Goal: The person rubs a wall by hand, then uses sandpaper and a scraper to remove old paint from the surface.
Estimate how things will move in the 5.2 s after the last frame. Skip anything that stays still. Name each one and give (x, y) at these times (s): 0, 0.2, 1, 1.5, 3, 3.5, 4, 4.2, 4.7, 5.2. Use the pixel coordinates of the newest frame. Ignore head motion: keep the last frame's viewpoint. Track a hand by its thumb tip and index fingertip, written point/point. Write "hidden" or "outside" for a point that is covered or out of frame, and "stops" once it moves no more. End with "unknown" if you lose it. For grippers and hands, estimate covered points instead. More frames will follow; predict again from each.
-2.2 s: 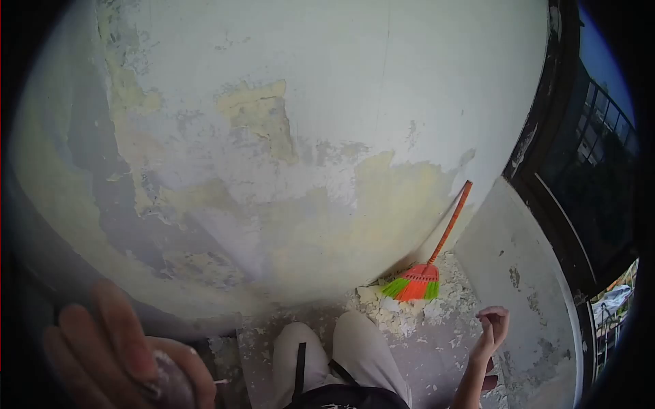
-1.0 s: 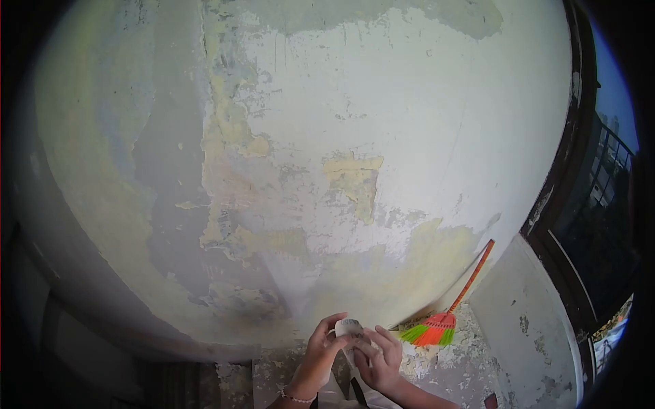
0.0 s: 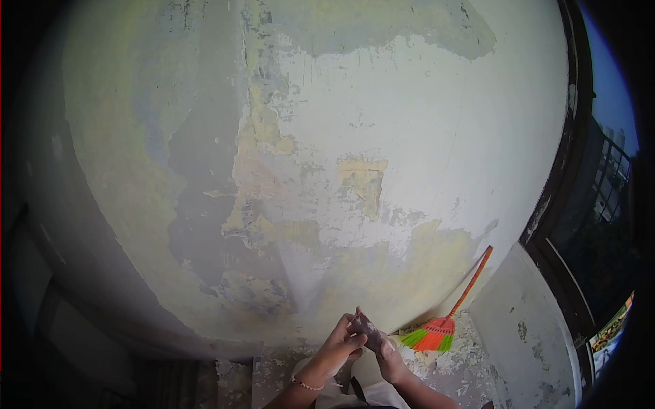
folded piece of sandpaper: (367, 332) (374, 325) (416, 287) hidden (384, 176) (374, 212) (364, 187) (377, 226) (357, 190) (321, 70)
left hand: (365, 334)/(364, 323) (364, 325)/(355, 307) outside/(322, 401) (308, 340)/(311, 317) (234, 328)/(230, 309) (258, 217)/(254, 207) (298, 215)/(290, 202) (272, 220)/(267, 213) (278, 216)/(274, 207) (281, 198)/(276, 192)
right hand: (383, 342)/(360, 321) (382, 335)/(372, 313) (411, 296)/(423, 273) (325, 218)/(328, 192) (354, 195)/(350, 167) (349, 235)/(340, 212) (337, 213)/(332, 184) (356, 246)/(349, 224) (327, 205)/(322, 176) (282, 99)/(281, 56)

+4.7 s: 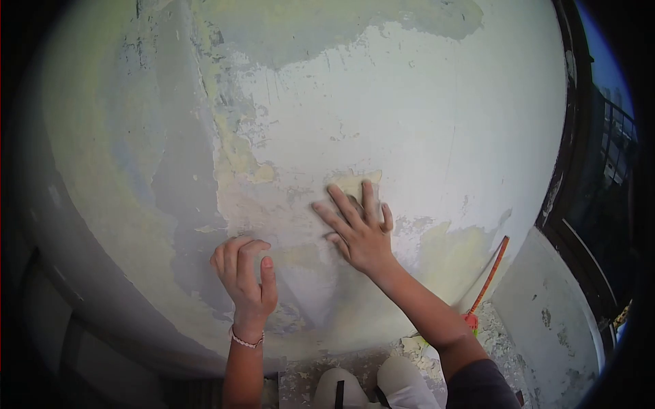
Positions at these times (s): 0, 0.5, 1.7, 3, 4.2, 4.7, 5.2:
folded piece of sandpaper: (353, 207) (286, 85) hidden hidden (173, 27) (212, 137) (204, 139)
left hand: (267, 253)/(263, 242) (266, 234)/(263, 225) (233, 248)/(232, 237) (204, 263)/(202, 248) (205, 224)/(173, 194) (173, 222)/(147, 200) (164, 224)/(155, 204)
right hand: (323, 226)/(312, 197) (251, 125)/(239, 79) (273, 213)/(243, 191) (192, 148)/(161, 126) (156, 71)/(139, 38) (238, 139)/(194, 139) (233, 148)/(189, 140)

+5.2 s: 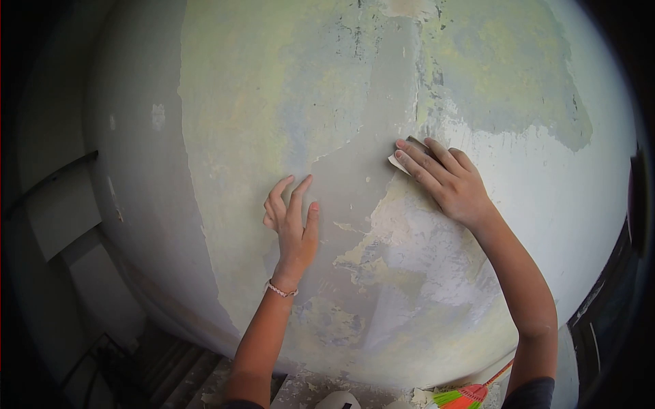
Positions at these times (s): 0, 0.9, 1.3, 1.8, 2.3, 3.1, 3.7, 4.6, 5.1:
folded piece of sandpaper: (408, 154) (388, 161) stops
left hand: (315, 203)/(309, 180) (325, 200)/(310, 188) (350, 206)/(317, 185) (345, 209)/(342, 187) (352, 207)/(343, 194) (344, 207)/(350, 188) (335, 220)/(351, 213) (335, 210)/(350, 208) (341, 204)/(346, 201)
right hand: (426, 173)/(399, 148) (406, 177)/(378, 156) (407, 180)/(382, 158) (405, 183)/(386, 162) (405, 185)/(388, 162) stops

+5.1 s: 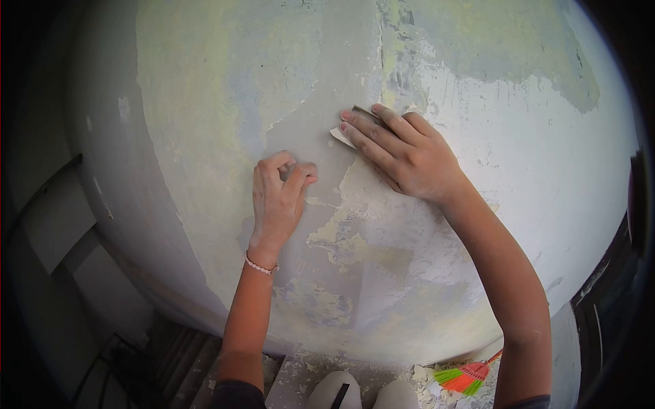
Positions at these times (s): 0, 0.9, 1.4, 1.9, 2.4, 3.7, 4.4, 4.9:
left hand: (305, 176)/(309, 173) (306, 182)/(296, 160) (298, 178)/(284, 161) (308, 179)/(293, 155) (307, 181)/(305, 156) (298, 183)/(300, 161) (309, 181)/(293, 158) (290, 193)/(296, 179)

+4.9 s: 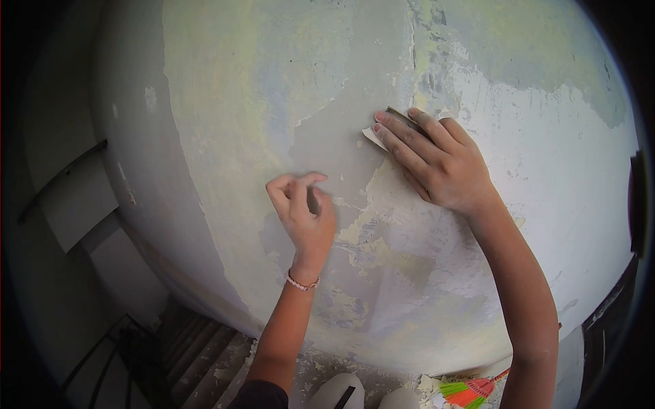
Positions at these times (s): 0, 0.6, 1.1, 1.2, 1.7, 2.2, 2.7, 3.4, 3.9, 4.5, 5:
left hand: (315, 191)/(322, 177) (348, 187)/(341, 181) (344, 183)/(339, 179) (343, 183)/(338, 180) (346, 189)/(335, 190) (344, 200)/(348, 199) (336, 202)/(341, 194) (354, 219)/(341, 188) (358, 216)/(341, 183) (362, 216)/(341, 183) (364, 214)/(340, 180)

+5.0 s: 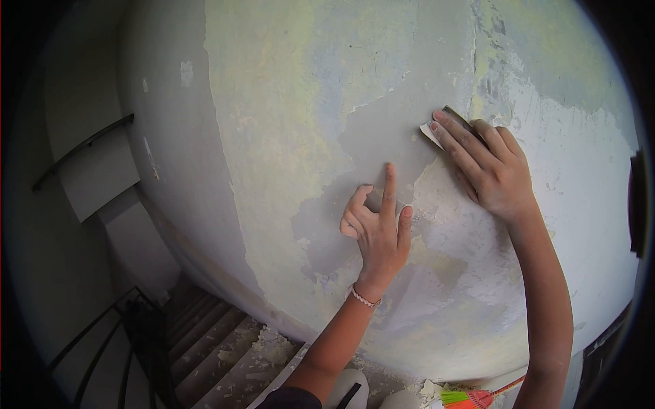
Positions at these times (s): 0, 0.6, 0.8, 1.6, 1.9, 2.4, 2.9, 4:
folded piece of sandpaper: (442, 127) (451, 131) (454, 134) (455, 133) (456, 132) (455, 135) stops
left hand: (410, 209)/(389, 172) (411, 212)/(389, 176) (413, 211)/(388, 176) (393, 174)/(349, 149) (388, 173)/(350, 144) (386, 176)/(377, 145) (358, 176)/(347, 158) (387, 174)/(374, 158)
right hand: (456, 157)/(441, 124) (458, 159)/(426, 130) (460, 160)/(432, 133) (462, 159)/(437, 132) (463, 158)/(438, 131) (463, 162)/(438, 134) stops

